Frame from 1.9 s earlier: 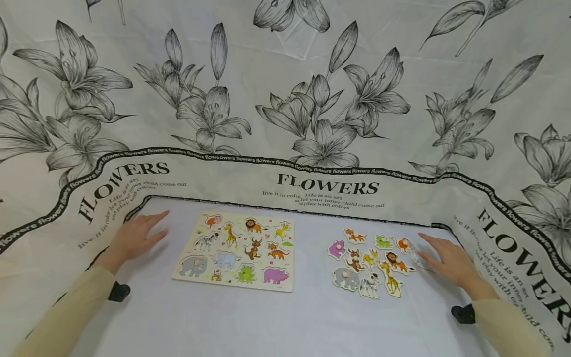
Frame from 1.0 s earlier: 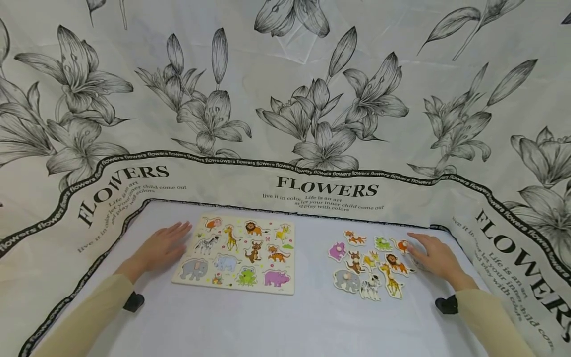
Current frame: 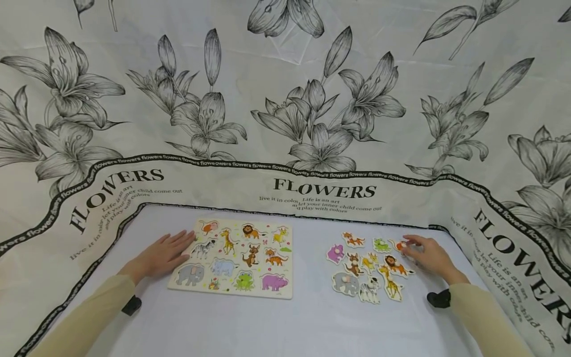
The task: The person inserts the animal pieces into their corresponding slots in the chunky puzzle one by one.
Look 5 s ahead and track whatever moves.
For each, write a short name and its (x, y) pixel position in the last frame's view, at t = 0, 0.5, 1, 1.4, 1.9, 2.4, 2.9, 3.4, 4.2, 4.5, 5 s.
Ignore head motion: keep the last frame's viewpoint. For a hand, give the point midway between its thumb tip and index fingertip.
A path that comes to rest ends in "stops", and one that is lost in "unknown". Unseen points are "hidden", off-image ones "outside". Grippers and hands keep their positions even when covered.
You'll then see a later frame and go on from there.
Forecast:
orange flamingo puzzle piece: (401, 247) (401, 247) (401, 248) (401, 247) (400, 247) (399, 246) (395, 244) (387, 242) (372, 242) (365, 242) (352, 244)
right hand: (408, 242) (408, 246) (408, 247) (408, 247) (410, 246) (408, 245) (405, 243) (396, 241) (381, 240) (375, 239) (362, 241)

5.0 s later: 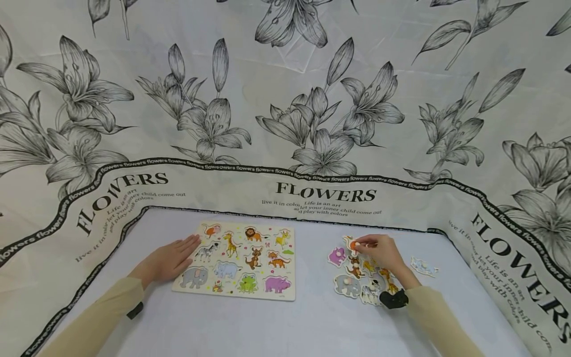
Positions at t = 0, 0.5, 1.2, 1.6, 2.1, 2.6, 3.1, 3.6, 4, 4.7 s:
orange flamingo puzzle piece: (353, 246) (338, 246) (311, 246) (296, 245) (281, 243) (266, 242) (253, 240) (243, 238) (237, 237) (224, 233)
right hand: (363, 244) (348, 244) (321, 244) (305, 243) (290, 241) (276, 240) (263, 238) (253, 235) (247, 234) (234, 230)

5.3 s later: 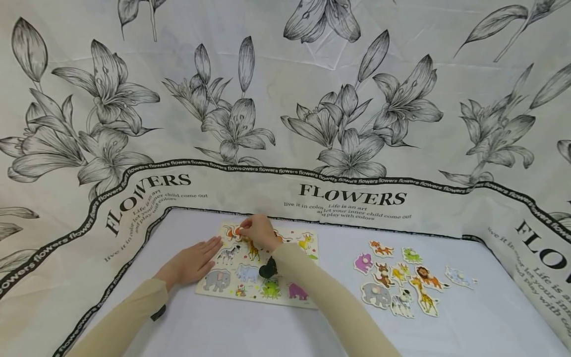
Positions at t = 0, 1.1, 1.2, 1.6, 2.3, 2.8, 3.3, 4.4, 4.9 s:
right hand: (248, 229) (243, 229) (243, 229) (242, 230) (246, 230) (252, 231) (258, 232) (282, 235) (299, 237)

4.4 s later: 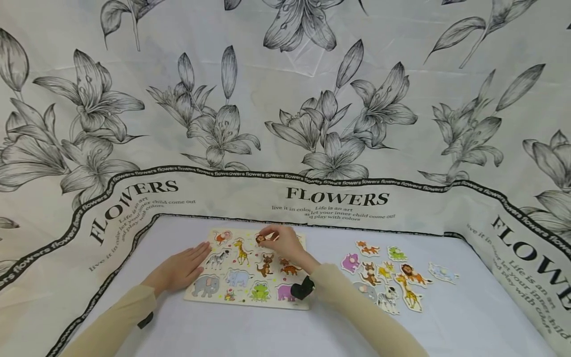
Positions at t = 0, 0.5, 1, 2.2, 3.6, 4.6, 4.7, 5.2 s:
right hand: (269, 238) (286, 239) (303, 241) (348, 257) (387, 278) (395, 291) stops

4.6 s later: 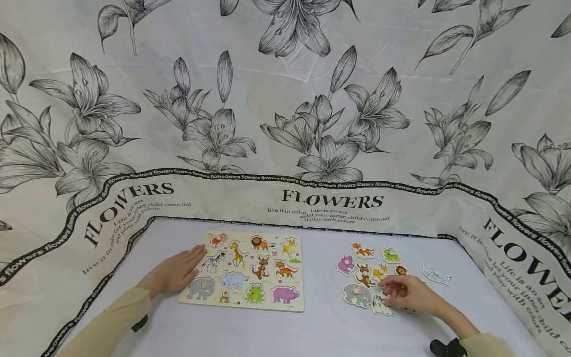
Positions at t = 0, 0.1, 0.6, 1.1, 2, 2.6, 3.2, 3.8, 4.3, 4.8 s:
zebra puzzle piece: (381, 303) (381, 303) (381, 303) (381, 303) (385, 295) (371, 281) (350, 273) (327, 266) (310, 266) (289, 266)
right hand: (389, 292) (388, 293) (387, 296) (387, 297) (391, 288) (380, 275) (358, 265) (336, 259) (318, 259) (300, 258)

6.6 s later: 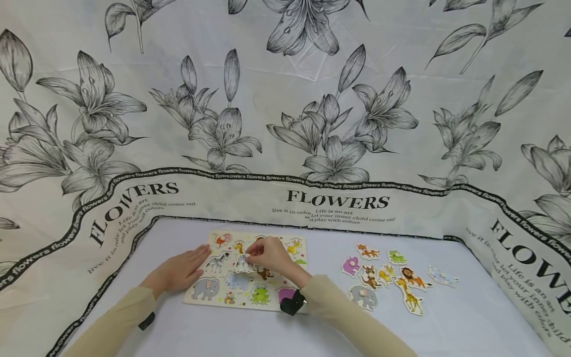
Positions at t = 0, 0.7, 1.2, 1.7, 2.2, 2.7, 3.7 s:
zebra puzzle piece: (244, 263) (229, 262) (220, 263) (216, 263) stops
right hand: (255, 256) (242, 255) (233, 255) (231, 254) stops

